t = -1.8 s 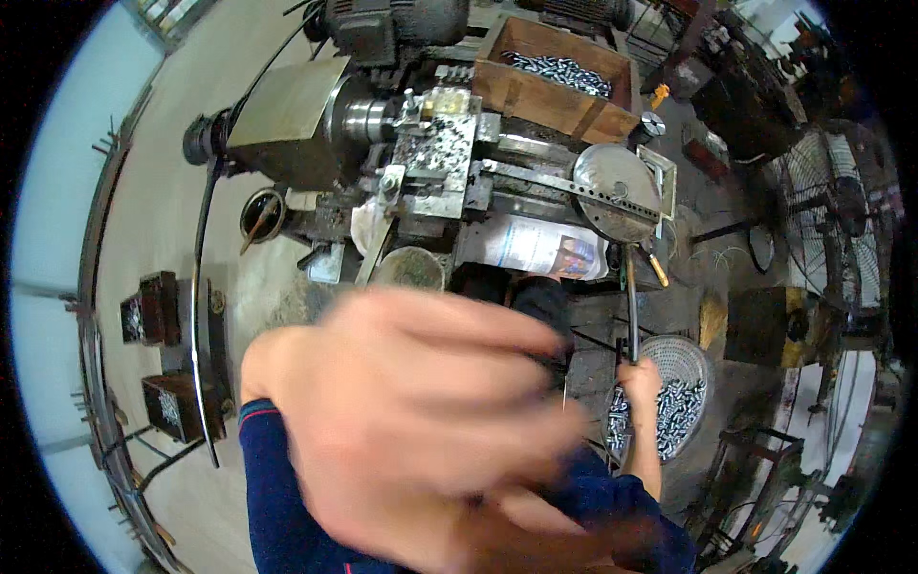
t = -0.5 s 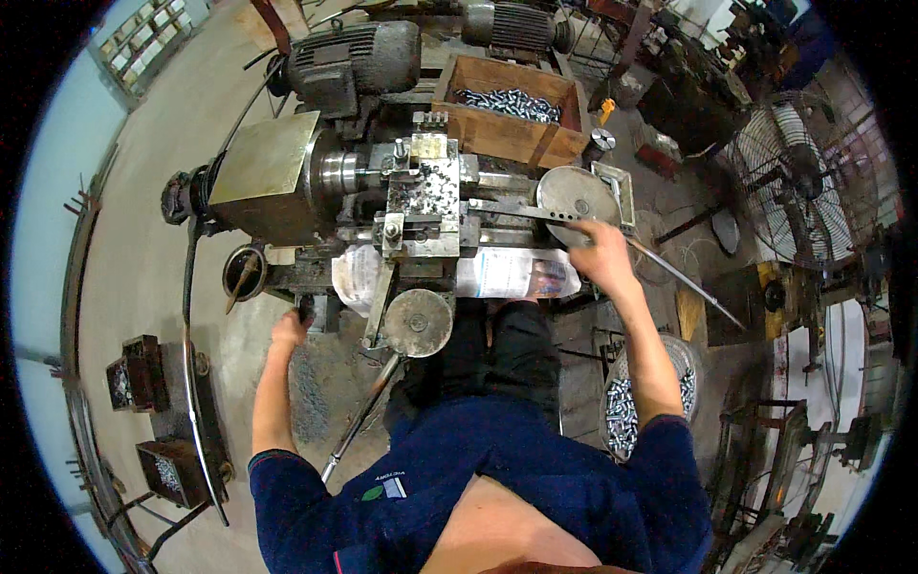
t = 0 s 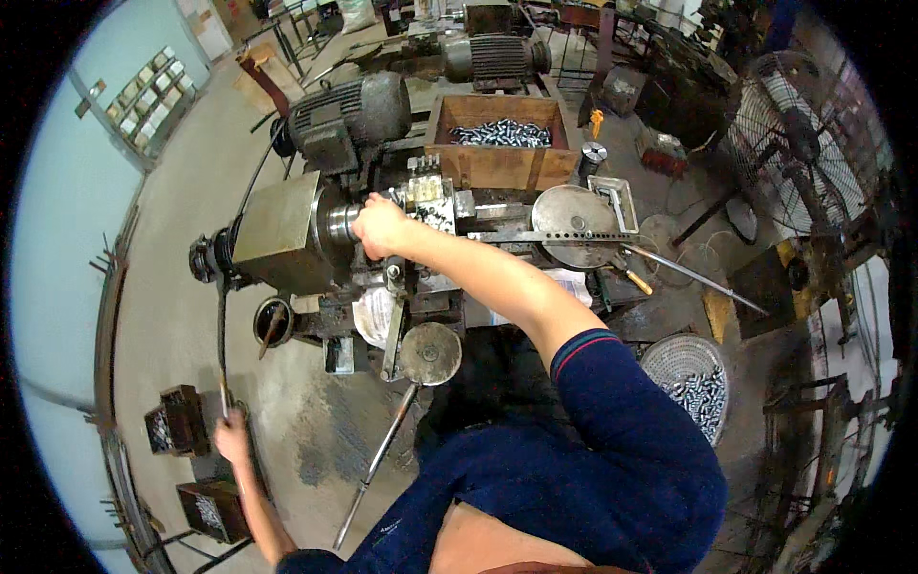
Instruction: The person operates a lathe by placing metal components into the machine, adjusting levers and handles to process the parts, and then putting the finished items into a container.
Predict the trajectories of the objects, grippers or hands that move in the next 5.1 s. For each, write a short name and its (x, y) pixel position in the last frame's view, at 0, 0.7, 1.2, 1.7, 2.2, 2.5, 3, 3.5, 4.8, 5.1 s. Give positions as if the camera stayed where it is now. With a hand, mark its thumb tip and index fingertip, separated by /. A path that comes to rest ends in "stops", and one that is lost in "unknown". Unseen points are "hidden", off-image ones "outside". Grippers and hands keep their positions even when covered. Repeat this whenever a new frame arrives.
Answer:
long bent steel clamping lever: (225, 395) (246, 378) (236, 362) (228, 340) (235, 347) (243, 410) (243, 410) (243, 410) (230, 401) (212, 396)
small shiny metal part: (360, 224) (491, 142) hidden hidden hidden hidden hidden hidden hidden hidden
small shiny metal part: hidden hidden hidden hidden (670, 378) (580, 318) (446, 319) (427, 313) (381, 215) (380, 215)
left hand: (230, 406)/(223, 414) (267, 396)/(268, 398) (258, 392)/(259, 390) (239, 370)/(244, 375) (250, 380)/(243, 376) (315, 336)/(311, 323) (439, 320)/(446, 331) (418, 320)/(416, 330) (243, 434)/(237, 433) (213, 420)/(208, 416)
right hand: (379, 248)/(375, 240) (489, 187)/(487, 165) (673, 332)/(676, 319) (674, 388)/(679, 388) (671, 376)/(675, 378) (592, 340)/(587, 323) (464, 357)/(446, 344) (449, 351)/(423, 335) (382, 240)/(385, 227) (389, 238)/(383, 226)

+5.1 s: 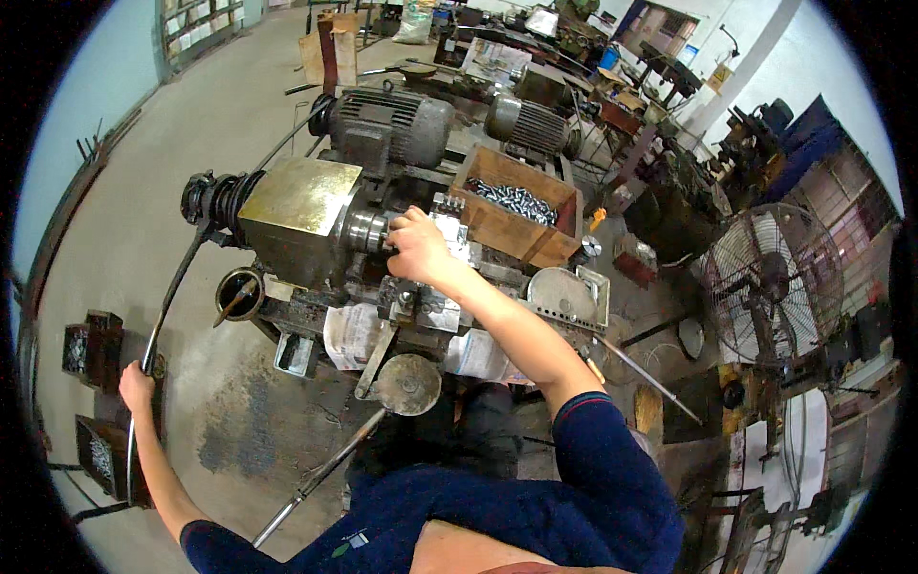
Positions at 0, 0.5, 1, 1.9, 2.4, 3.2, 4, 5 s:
straight steel feed lever: (648, 377) (648, 377) (633, 391) (589, 411) (647, 374) stops
long bent steel clamping lever: (152, 344) (171, 348) (171, 348) (171, 348) (171, 348) (171, 348) (198, 343) (182, 302)
lathe tool carriage block: (438, 287) (438, 287) (423, 270) (409, 269) (404, 278) (437, 283) stops
small shiny metal part: (392, 234) (384, 238) (384, 238) (384, 238) (384, 238) (378, 235) (446, 206) hidden
left hand: (143, 369)/(138, 362) (280, 360)/(271, 352) (254, 389)/(248, 381) (266, 360)/(258, 348) (291, 359)/(277, 363) (162, 320)/(156, 314) (212, 365)/(207, 365) (192, 348)/(187, 365)
right hand: (400, 260)/(399, 246) (583, 343)/(584, 330) (626, 403)/(636, 398) (590, 442)/(597, 439) (640, 375)/(649, 373) (404, 274)/(404, 257) (444, 257)/(454, 240) (607, 462)/(608, 465)

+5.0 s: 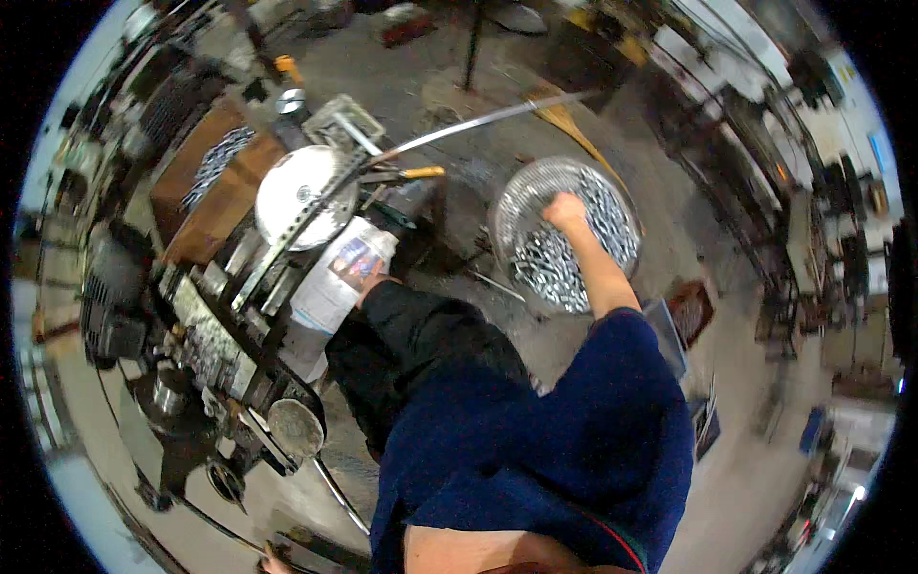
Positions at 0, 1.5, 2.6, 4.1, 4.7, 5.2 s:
straight steel feed lever: (488, 118) (488, 118) (488, 118) (488, 118) (488, 180) (463, 253)
long bent steel clamping lever: (229, 531) outside (273, 546) (256, 563) stops
lathe tool carriage block: (208, 342) (208, 342) (208, 342) (208, 342) (235, 324) (226, 335)
steel disc with perforated link bar: (307, 197) (307, 197) (307, 197) (307, 197) (337, 173) (328, 178)
small shiny metal part: hidden (266, 420) (183, 356) (185, 363) stops
left hand: (265, 535)/(279, 542) (265, 429)/(277, 429) (308, 547)/(307, 554) (285, 473)/(277, 472) (325, 512)/(319, 504) (301, 486)/(296, 477)
right hand: (550, 209)/(556, 209) (305, 427)/(275, 432) (199, 367)/(193, 354) (359, 198)/(305, 171) (523, 202)/(526, 184) (500, 294)/(509, 275)

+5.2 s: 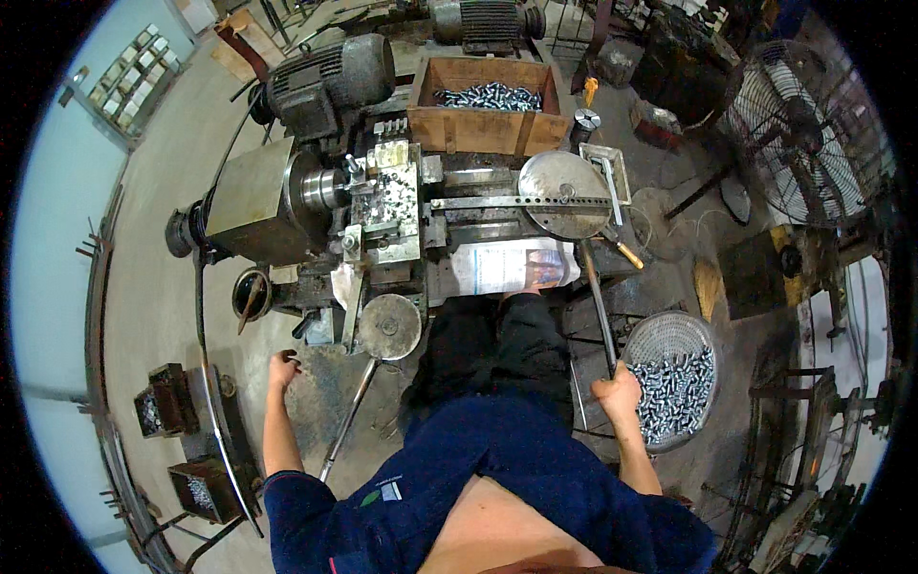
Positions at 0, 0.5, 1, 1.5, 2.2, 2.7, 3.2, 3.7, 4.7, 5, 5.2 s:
straight steel feed lever: (607, 333) (667, 291) (688, 258) stops
long bent steel clamping lever: (204, 373) (204, 373) (204, 373) (204, 373) (218, 358) (211, 331) (203, 322) (213, 340) (209, 393) stops
small shiny metal part: hidden hidden hidden hidden hidden hidden hidden hidden (395, 288) (384, 287) (373, 290)
left hand: (293, 362)/(295, 352) (307, 332)/(296, 326) (311, 336)/(299, 334) (241, 339)/(237, 327) (238, 381)/(234, 385) (226, 359)/(227, 364) (222, 353)/(223, 361) (231, 368)/(223, 371) (365, 296)/(372, 311) (355, 300)/(359, 310) (345, 302)/(349, 314)
right hand: (601, 382)/(615, 375) (679, 310)/(688, 305) (678, 270)/(697, 251) (378, 216)/(365, 187) (340, 211)/(346, 199) (453, 148)/(472, 134) (628, 353)/(636, 358) (662, 352)/(670, 355) (404, 334)/(376, 309) (393, 327)/(366, 309) (381, 326)/(353, 309)

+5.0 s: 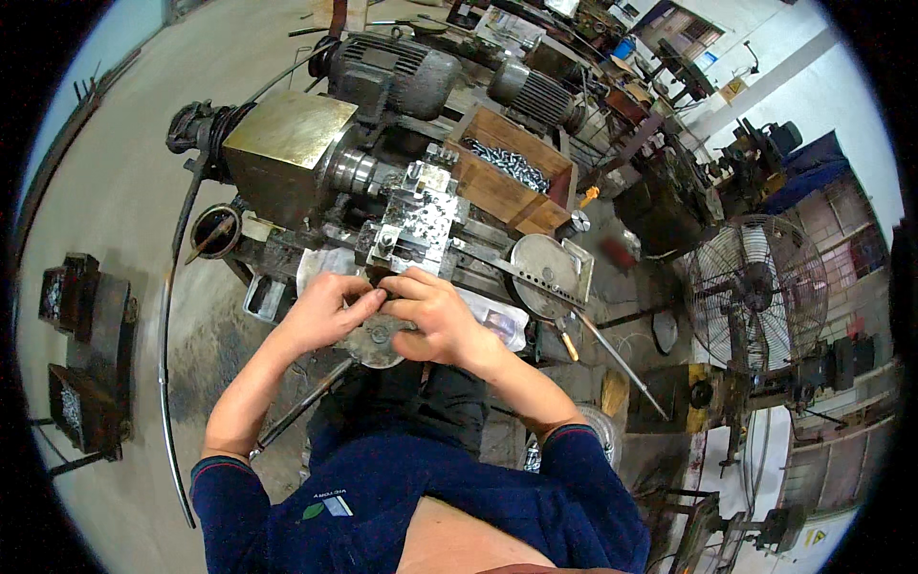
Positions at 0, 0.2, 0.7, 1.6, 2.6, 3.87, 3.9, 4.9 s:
long bent steel clamping lever: (165, 323) (165, 323) (165, 323) (121, 283) (133, 275) stops
lathe tool carriage block: (417, 230) (417, 230) (417, 230) (417, 230) (392, 225) (381, 223) (381, 222) (418, 225)
small shiny metal part: (382, 294) (369, 292) (379, 178) (385, 180) (357, 179) (357, 179) (357, 179) (350, 170)
left hand: (380, 297)/(369, 306) (370, 294)/(359, 306) (164, 293)/(153, 271) (104, 320)/(103, 315) (219, 323)/(215, 310) (254, 296)/(239, 292) (258, 295)/(242, 294) (120, 282)/(112, 290)
right hand: (404, 337)/(385, 309) (391, 331)/(372, 305) (386, 208)/(388, 195) (385, 208)/(382, 193) (607, 379)/(619, 372) (609, 372)/(616, 370) (608, 370)/(615, 368) (365, 209)/(369, 190)

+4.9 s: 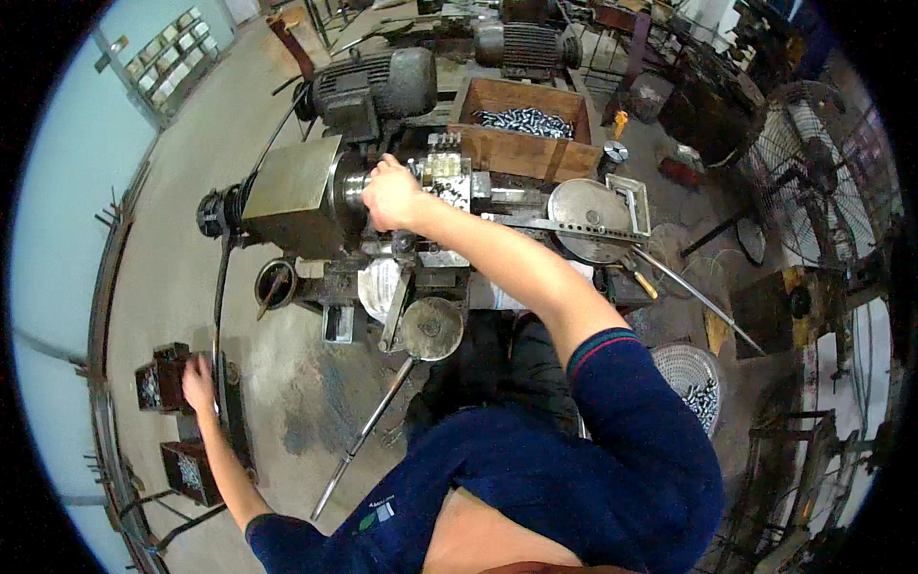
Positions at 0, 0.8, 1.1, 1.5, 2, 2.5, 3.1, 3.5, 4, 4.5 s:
long bent steel clamping lever: (217, 349) (241, 336) (236, 323) (226, 310) (231, 312) (241, 363) (241, 363) (241, 363) (247, 360) (214, 361)
small shiny metal part: (370, 188) (460, 143) hidden hidden hidden hidden hidden hidden hidden hidden
small shiny metal part: hidden hidden hidden hidden hidden (503, 284) (447, 284) (401, 181) (428, 166) (432, 167)
left hand: (203, 355)/(199, 363) (257, 355)/(255, 356) (249, 352)/(249, 358) (244, 347)/(244, 355) (247, 348)/(246, 357) (391, 294)/(381, 282) (425, 285)/(423, 302) (233, 353)/(225, 337) (269, 393)/(262, 394) (212, 388)/(210, 386)
right hand: (386, 220)/(384, 201) (459, 185)/(466, 171) (526, 162)/(534, 153) (595, 329)/(607, 309) (654, 396)/(662, 393) (517, 341)/(505, 299) (452, 326)/(435, 304) (401, 214)/(402, 201) (404, 201)/(401, 191) (400, 202)/(398, 188)

